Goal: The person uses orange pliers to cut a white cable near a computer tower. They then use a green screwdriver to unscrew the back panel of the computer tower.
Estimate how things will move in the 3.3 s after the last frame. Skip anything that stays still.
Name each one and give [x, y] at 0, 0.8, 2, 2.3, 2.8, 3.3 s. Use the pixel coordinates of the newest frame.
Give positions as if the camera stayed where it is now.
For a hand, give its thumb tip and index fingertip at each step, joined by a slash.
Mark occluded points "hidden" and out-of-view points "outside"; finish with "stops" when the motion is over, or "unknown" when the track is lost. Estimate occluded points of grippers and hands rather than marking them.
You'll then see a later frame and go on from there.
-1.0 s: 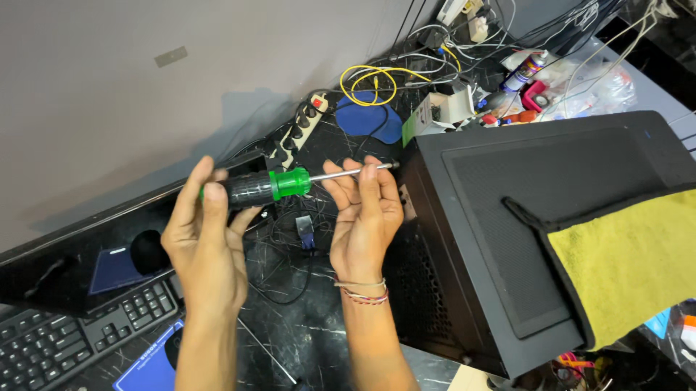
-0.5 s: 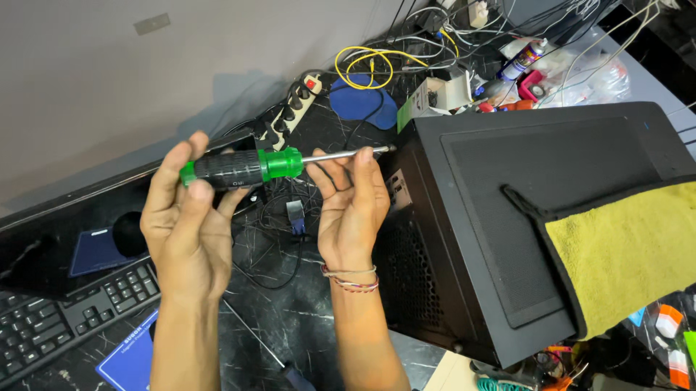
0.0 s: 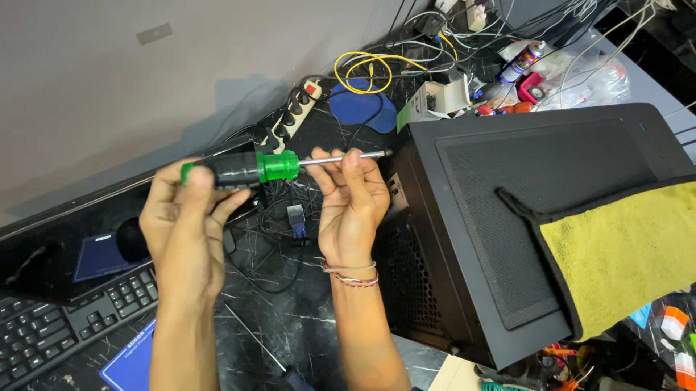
green and black screwdriver: [278, 166] [281, 167] [287, 168] [282, 166] [257, 186] [285, 251]
left hand: [200, 177]/[195, 163] [218, 194]/[175, 158] [215, 181]/[194, 148] [203, 171]/[204, 164] [182, 191]/[194, 195] [264, 282]/[252, 263]
right hand: [351, 158]/[347, 161] [352, 161]/[346, 162] [357, 159]/[354, 151] [356, 158]/[353, 150] [325, 171]/[324, 163] [326, 218]/[319, 214]

